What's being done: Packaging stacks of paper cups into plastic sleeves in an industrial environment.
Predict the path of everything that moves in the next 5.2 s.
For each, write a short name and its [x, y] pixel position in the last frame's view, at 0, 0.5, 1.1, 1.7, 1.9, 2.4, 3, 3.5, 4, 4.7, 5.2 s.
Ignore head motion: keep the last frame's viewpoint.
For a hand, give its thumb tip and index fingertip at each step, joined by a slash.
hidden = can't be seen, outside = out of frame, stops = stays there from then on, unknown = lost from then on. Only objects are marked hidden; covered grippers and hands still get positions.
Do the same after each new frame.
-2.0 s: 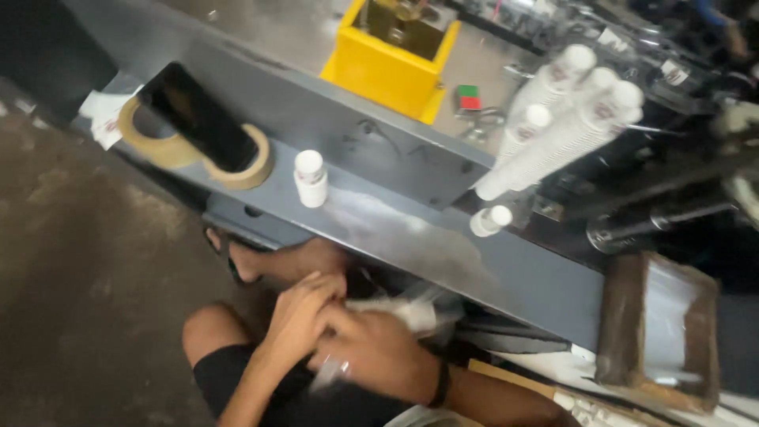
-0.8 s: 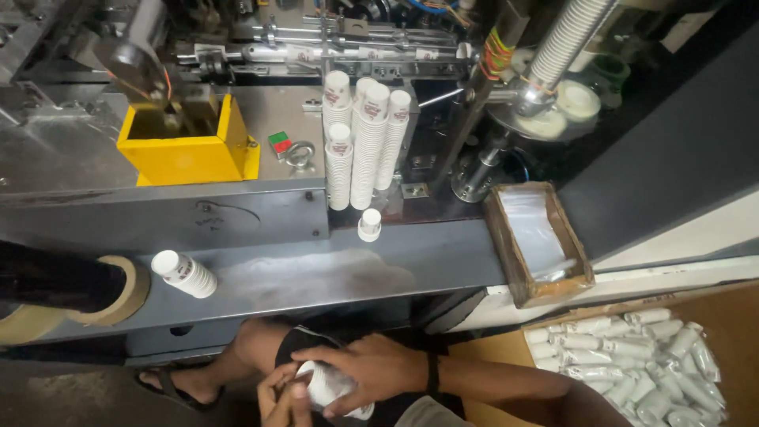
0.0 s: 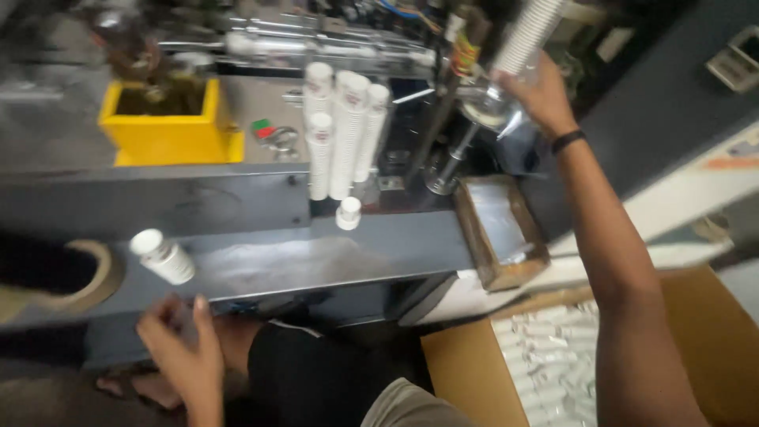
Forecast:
tall stack of white paper cups: [525, 38] [430, 144] [320, 266] [343, 209] [433, 73] [373, 108] [211, 190] [229, 168] [251, 175] [237, 178] [267, 227]
short stack of white paper cups: [164, 257] [186, 271] [188, 260] stops
short stack of white paper cups: hidden hidden hidden hidden hidden hidden hidden [200, 268] [218, 256] stops
bunch of clear plastic sleeves: [512, 116] [428, 202] [327, 305] [339, 258] [371, 183] [362, 203] [199, 288] [256, 258] [268, 262] [255, 284] [283, 270]
left hand: [205, 302]/[169, 306] [212, 274]/[137, 269] [250, 279]/[279, 257] [278, 275]/[285, 267] [278, 267]/[282, 261] [309, 263]/[274, 244] [219, 274]/[173, 283] [233, 270]/[177, 285] [246, 271]/[201, 273] [246, 275]/[203, 274] [280, 270]/[239, 274]

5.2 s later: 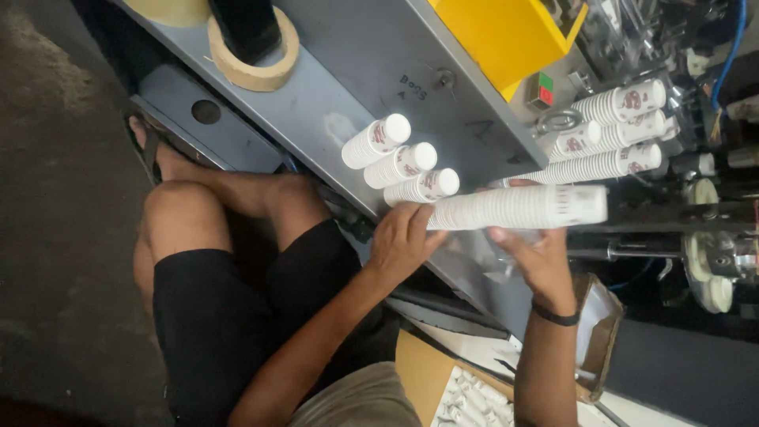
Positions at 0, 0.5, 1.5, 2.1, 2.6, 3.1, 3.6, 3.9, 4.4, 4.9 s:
tall stack of white paper cups: [516, 209] [544, 222] [486, 238] [490, 244] [490, 244] [490, 244] [490, 244] [490, 244] [504, 246] [464, 318]
short stack of white paper cups: hidden [440, 214] [462, 213] stops
bunch of clear plastic sleeves: [490, 255] [480, 255] [490, 276] [511, 245] [426, 314] [387, 338] [411, 383] [420, 378] [516, 283] [436, 381]
clear plastic sleeve: hidden hidden hidden hidden hidden hidden [353, 313] [373, 330] [506, 260] [461, 321]
left hand: [449, 231]/[429, 206] [440, 229]/[431, 204] [459, 254]/[452, 227] [456, 256]/[447, 234] [426, 328]/[407, 334] [377, 348]/[371, 354] [381, 377]/[374, 375] [371, 331]/[367, 330] [482, 290]/[499, 275] [405, 319]/[405, 294]
right hand: [497, 230]/[518, 186] [471, 233]/[493, 199] [477, 256]/[499, 218] [501, 230]/[524, 211] [404, 353]/[421, 298] [364, 374]/[374, 316] [389, 362]/[393, 349] [401, 380]/[400, 372] [501, 276]/[506, 266] [433, 386]/[431, 383]

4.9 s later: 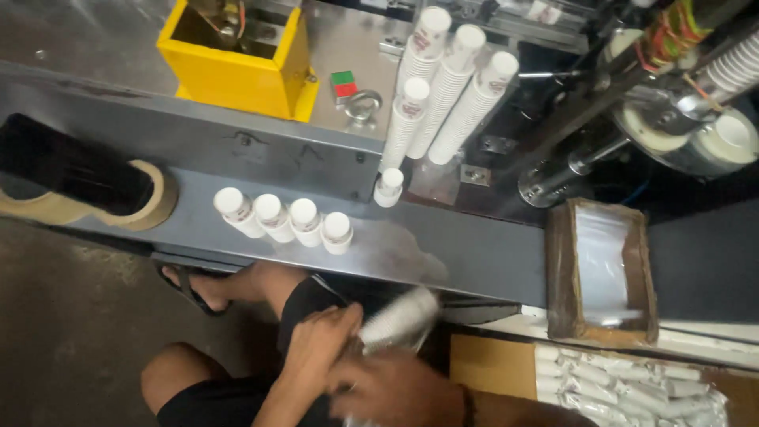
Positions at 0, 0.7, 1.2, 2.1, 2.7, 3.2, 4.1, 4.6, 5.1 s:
tall stack of white paper cups: [397, 320] [307, 361] hidden hidden hidden hidden hidden hidden hidden
short stack of white paper cups: [337, 232] [337, 232] [337, 232] [337, 232] [359, 225] [386, 303] hidden hidden hidden
bunch of clear plastic sleeves: [352, 397] [426, 301] [365, 349] [339, 368] [394, 238] [348, 372] [391, 340] [401, 320] [340, 355]
clear plastic sleeve: [395, 324] [305, 359] hidden hidden hidden hidden hidden hidden hidden
clear plastic sleeve: hidden hidden hidden [293, 321] [355, 230] [385, 302] hidden hidden hidden
clear plastic sleeve: hidden hidden hidden hidden hidden hidden hidden [301, 310] [286, 300]
left hand: [354, 345]/[350, 321] [289, 349]/[296, 346] [358, 355]/[362, 349] [307, 338]/[300, 336] [347, 263]/[356, 243] [341, 336]/[342, 311] [361, 342]/[383, 336] [277, 367]/[268, 371] [318, 337]/[324, 332]
right hand: [350, 403]/[347, 401] [407, 315]/[405, 271] [366, 361]/[341, 321] [331, 382]/[328, 373] [388, 232]/[375, 213] [309, 369]/[316, 354] [388, 373]/[364, 310] [375, 317]/[377, 307] [335, 344]/[340, 342]

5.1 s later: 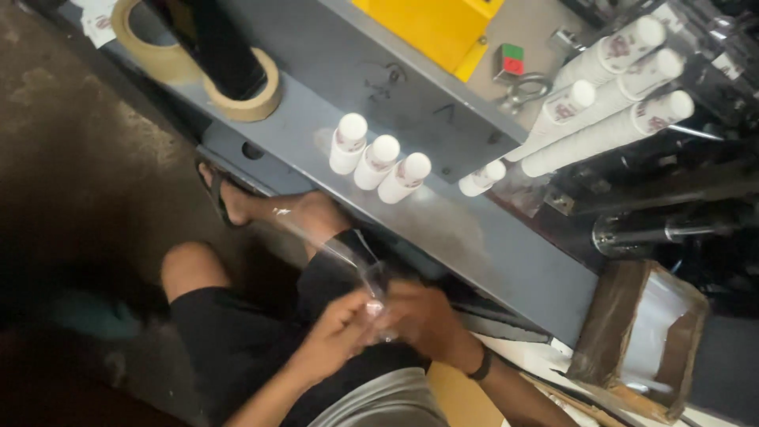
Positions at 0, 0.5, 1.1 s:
short stack of white paper cups: [404, 178] [417, 179] [378, 273]
bunch of clear plastic sleeves: [385, 329] [446, 218] [427, 282]
clear plastic sleeve: [344, 255] [417, 187] [378, 271]
left hand: [363, 302]/[370, 299] [400, 222]/[418, 201] [370, 300]/[378, 275]
right hand: [384, 316]/[387, 315] [443, 197]/[438, 180] [383, 279]/[382, 268]

